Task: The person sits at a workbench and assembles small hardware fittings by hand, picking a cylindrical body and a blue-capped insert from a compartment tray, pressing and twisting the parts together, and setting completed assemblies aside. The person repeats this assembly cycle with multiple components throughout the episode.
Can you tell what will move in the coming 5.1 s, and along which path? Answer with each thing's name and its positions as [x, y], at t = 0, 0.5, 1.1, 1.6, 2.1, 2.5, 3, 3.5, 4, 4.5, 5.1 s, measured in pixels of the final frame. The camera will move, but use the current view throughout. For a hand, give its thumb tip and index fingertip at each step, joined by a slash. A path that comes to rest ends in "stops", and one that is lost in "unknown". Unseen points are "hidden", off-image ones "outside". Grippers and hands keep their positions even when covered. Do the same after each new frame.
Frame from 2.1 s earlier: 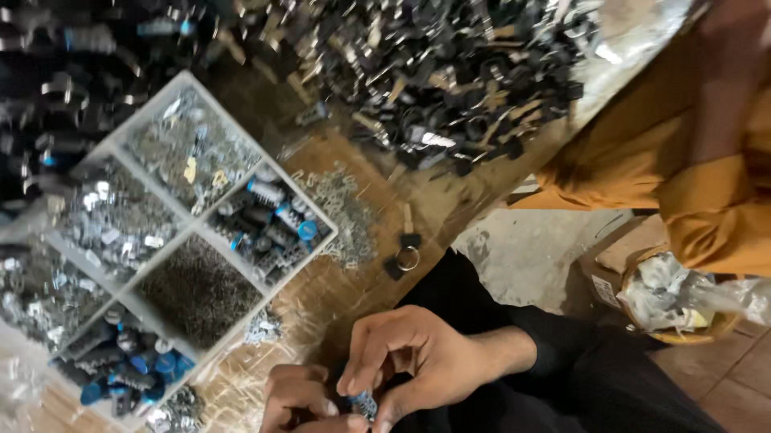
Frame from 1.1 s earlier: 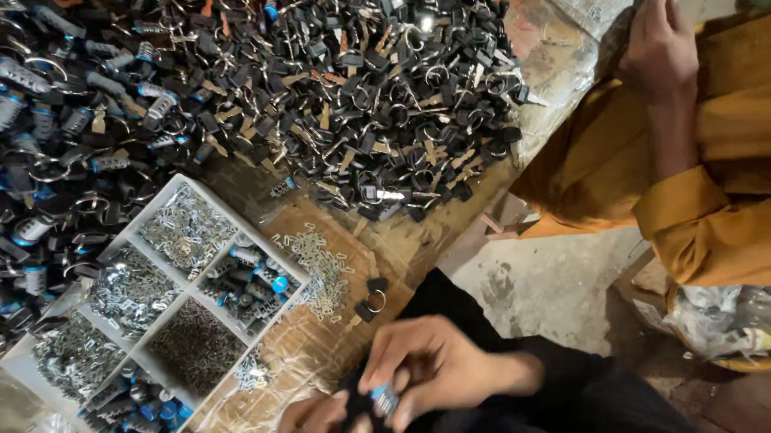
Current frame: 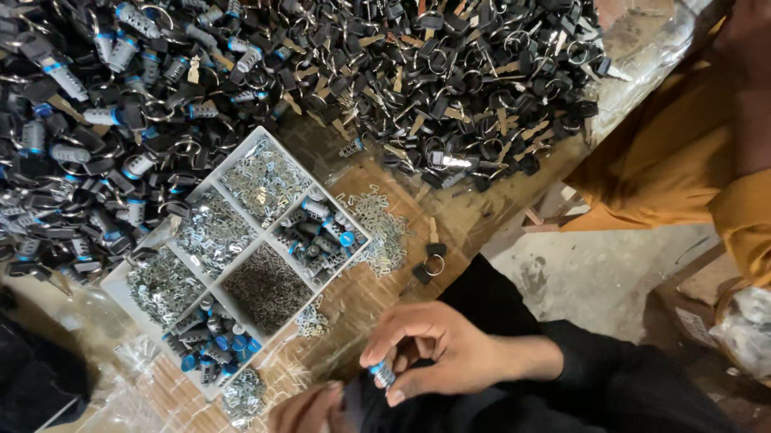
grey lock cylinder with blue cap: [382, 374] [418, 337] [406, 340] [391, 361] [412, 334] [424, 325] [433, 362] [503, 255] [411, 335] [400, 346] [413, 393]
pair of black-headed keys on a ring: [431, 261] [431, 261] [431, 261] [431, 261] [431, 261] [431, 261] [431, 261] hidden hidden hidden outside
left hand: [340, 392]/[333, 388] [362, 356]/[362, 344] [358, 358]/[353, 355] [381, 378]/[374, 380] [381, 351]/[378, 347] [412, 336]/[408, 331] [431, 372]/[422, 350] [416, 319]/[389, 309] outside outside [392, 423]/[391, 417]
right hand: [401, 394]/[380, 361] [428, 362]/[412, 330] [415, 363]/[399, 331] [405, 384]/[385, 351] [423, 353]/[408, 321] [435, 343]/[420, 307] [447, 379]/[426, 346] [507, 250]/[501, 240] [416, 332]/[406, 313] [413, 350]/[396, 331] [421, 380]/[414, 383]

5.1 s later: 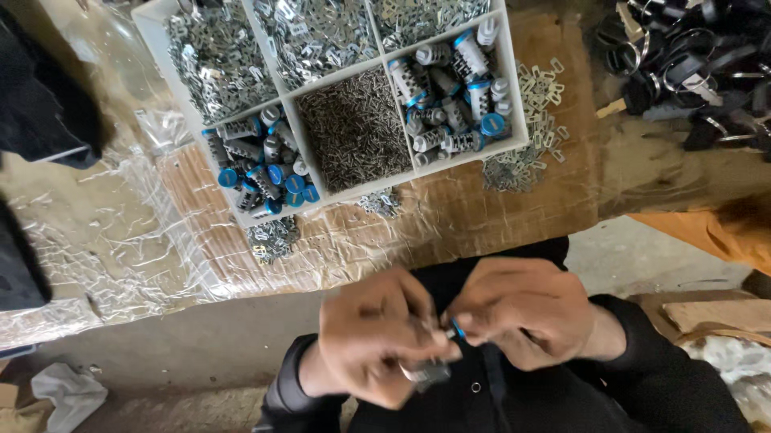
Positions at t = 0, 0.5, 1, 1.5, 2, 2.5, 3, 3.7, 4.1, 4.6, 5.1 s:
pair of black-headed keys on a ring: [424, 367] [365, 373] hidden hidden hidden hidden hidden hidden hidden hidden hidden
grey lock cylinder with blue cap: hidden hidden hidden [390, 98] [399, 119] [400, 138] [386, 132] [406, 134] [407, 141] [402, 146] [403, 110]
left hand: [423, 341]/[433, 342] [353, 327]/[337, 316] [354, 117]/[345, 114] [372, 120]/[357, 115] [378, 137]/[358, 127] [371, 150]/[353, 136] [365, 147]/[347, 134] [380, 145]/[370, 131] [391, 149]/[372, 141] [382, 151]/[368, 143] [377, 122]/[358, 105]
right hand: [473, 317]/[470, 320] [445, 322]/[434, 280] [463, 142]/[443, 124] [408, 110]/[390, 67] [406, 145]/[399, 78] [406, 157]/[402, 111] [404, 145]/[387, 126] [407, 149]/[414, 103] [400, 161]/[409, 122] [404, 164]/[412, 117] [401, 134]/[403, 74]

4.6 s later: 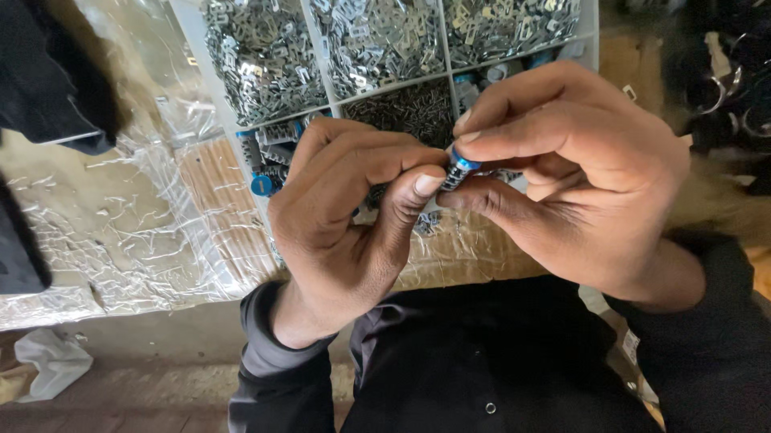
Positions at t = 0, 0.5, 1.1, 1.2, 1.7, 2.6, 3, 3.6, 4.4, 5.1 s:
grey lock cylinder with blue cap: [459, 171] [469, 134] [461, 156] [456, 161] [476, 132] [468, 140] [468, 142] [470, 155] [472, 134] [472, 154]
left hand: [442, 177]/[425, 166] [434, 142]/[418, 124] [436, 181]/[424, 166] [434, 183]/[422, 168] [429, 137]/[416, 130] [446, 150]/[422, 142] [432, 131]/[424, 121] [436, 169]/[417, 152] [428, 138]/[425, 124] [437, 174]/[413, 162]
right hand: [457, 188]/[475, 141] [461, 158]/[478, 97] [465, 177]/[482, 140] [463, 180]/[479, 151] [468, 153]/[485, 94] [456, 154]/[460, 113] [470, 161]/[485, 111] [474, 179]/[491, 126] [469, 161]/[487, 105] [469, 182]/[491, 135]

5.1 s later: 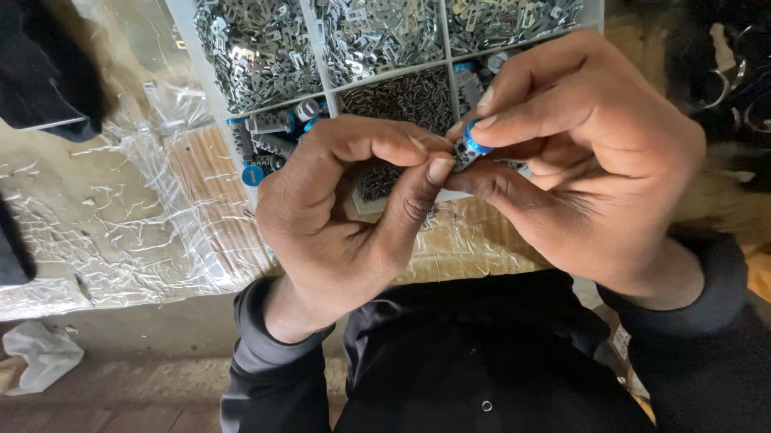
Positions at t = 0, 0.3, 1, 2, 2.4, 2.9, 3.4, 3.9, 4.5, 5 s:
grey lock cylinder with blue cap: [470, 144] [467, 148] [462, 127] [462, 139] [466, 123] [562, 319] [561, 312] [767, 295] [690, 279] [502, 325]
pair of black-headed keys on a ring: hidden hidden hidden hidden hidden hidden hidden [660, 231] [625, 228] [625, 228]
left hand: [433, 164]/[409, 152] [429, 166]/[408, 160] [422, 133]/[421, 115] [419, 139]/[409, 124] [406, 135]/[402, 124] [633, 126]/[643, 115] [572, 302]/[589, 306] [592, 263]/[623, 253] [429, 277]/[432, 268] [445, 277]/[422, 229]
right hand: [466, 174]/[489, 125] [464, 175]/[482, 130] [459, 148]/[476, 88] [461, 162]/[476, 111] [473, 156]/[499, 74] [553, 342]/[578, 316] [550, 328]/[575, 307] [693, 305]/outside [672, 289]/[676, 239] [510, 350]/[518, 318]

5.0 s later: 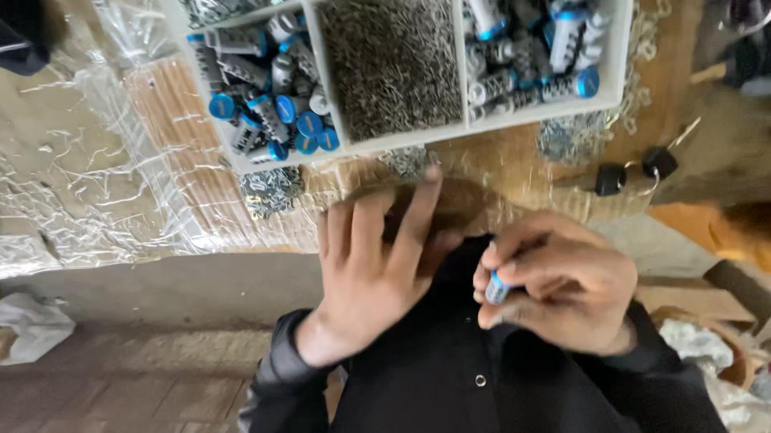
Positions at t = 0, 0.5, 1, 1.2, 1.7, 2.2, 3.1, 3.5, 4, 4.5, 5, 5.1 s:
grey lock cylinder with blue cap: [498, 286] [511, 282] [512, 273] [516, 278] [488, 279] [489, 318] [540, 277] [479, 281] [437, 283] [432, 290] [448, 277] [457, 276]
left hand: [440, 235]/[415, 180] [435, 245]/[442, 238] [406, 261]/[404, 259] [408, 215]/[394, 210] [478, 284]/[475, 286] [476, 316]/[479, 297] [457, 266]/[460, 261] [467, 296]/[467, 284] [361, 240]/[317, 197] [358, 244]/[316, 208] [425, 296]/[418, 293] [436, 288]/[434, 283]
right hand: [506, 312]/[515, 278] [504, 308]/[517, 270] [509, 295]/[518, 252] [511, 300]/[523, 257] [498, 300]/[497, 263] [495, 330]/[489, 301] [538, 304]/[548, 257] [482, 308]/[484, 264] [442, 311]/[436, 266] [442, 319]/[432, 277] [454, 302]/[451, 257] [458, 300]/[456, 255]

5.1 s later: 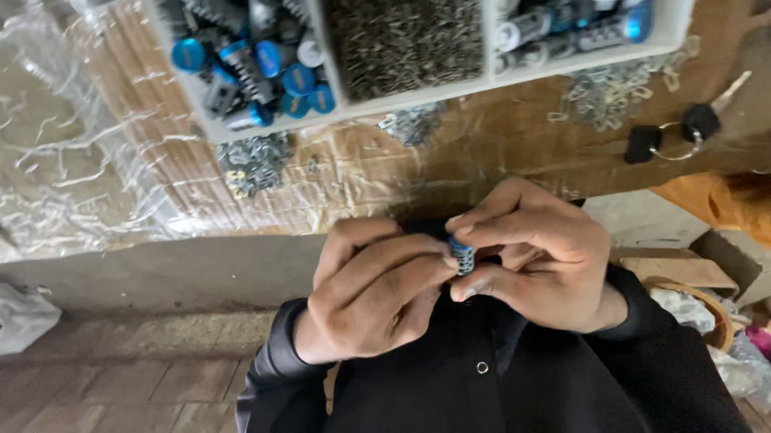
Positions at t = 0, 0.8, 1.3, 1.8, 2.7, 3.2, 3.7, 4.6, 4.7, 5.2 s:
grey lock cylinder with blue cap: [463, 255] [486, 278] [516, 251] [584, 250] [538, 264] [542, 253] [512, 250] [538, 199] [450, 220] hidden
pair of black-headed keys on a ring: [675, 138] [675, 138] [675, 138] [675, 138] [675, 138] [675, 138] [675, 138] [422, 212] [398, 219] hidden
left hand: [440, 268]/[439, 263] [400, 247]/[409, 246] [511, 273]/[520, 266] [518, 197]/[526, 159] [513, 253]/[521, 222] [492, 254]/[503, 251] [488, 259]/[503, 264] [454, 175]/[448, 145] [436, 177]/[430, 150] outside
right hand: [464, 280]/[463, 232] [492, 302]/[492, 260] [524, 280]/[526, 236] [569, 277]/[593, 232] [539, 288]/[549, 246] [537, 280]/[557, 227] [508, 285]/[524, 231] [539, 212]/[535, 187] [474, 230]/[462, 209] [532, 297]/[555, 217]

